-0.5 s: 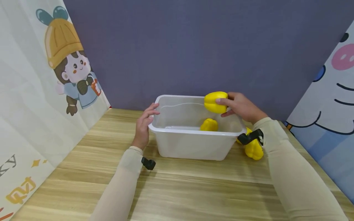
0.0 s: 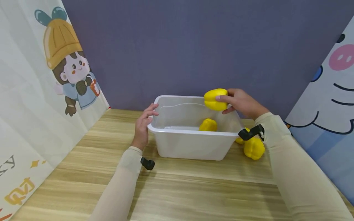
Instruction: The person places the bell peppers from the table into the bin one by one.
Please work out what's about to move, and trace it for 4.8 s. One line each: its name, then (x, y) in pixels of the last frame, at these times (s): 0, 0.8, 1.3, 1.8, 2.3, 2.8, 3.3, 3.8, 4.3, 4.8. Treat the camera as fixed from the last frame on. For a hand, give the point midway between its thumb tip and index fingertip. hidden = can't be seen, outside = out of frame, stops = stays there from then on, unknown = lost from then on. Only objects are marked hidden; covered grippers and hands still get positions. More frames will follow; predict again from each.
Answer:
yellow bell pepper: (216, 99) (211, 98) (206, 97) (203, 98) (201, 98) (200, 101) (197, 104) (196, 107) (196, 109) (196, 111)
right hand: (219, 97) (213, 95) (209, 95) (206, 95) (203, 97) (201, 101) (199, 103) (197, 106) (197, 108) (197, 110)

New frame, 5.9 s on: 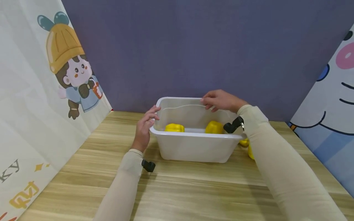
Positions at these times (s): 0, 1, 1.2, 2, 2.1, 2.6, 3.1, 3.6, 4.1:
right hand: (203, 101) (228, 99) (232, 99) (250, 109) (251, 111) (253, 118) (255, 123) (257, 126) (259, 129)

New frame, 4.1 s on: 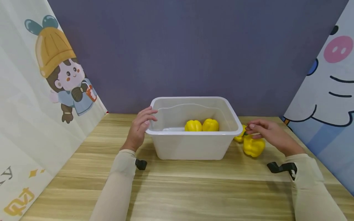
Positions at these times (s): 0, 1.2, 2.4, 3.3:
right hand: (253, 125) (260, 126) (268, 129) (266, 136)

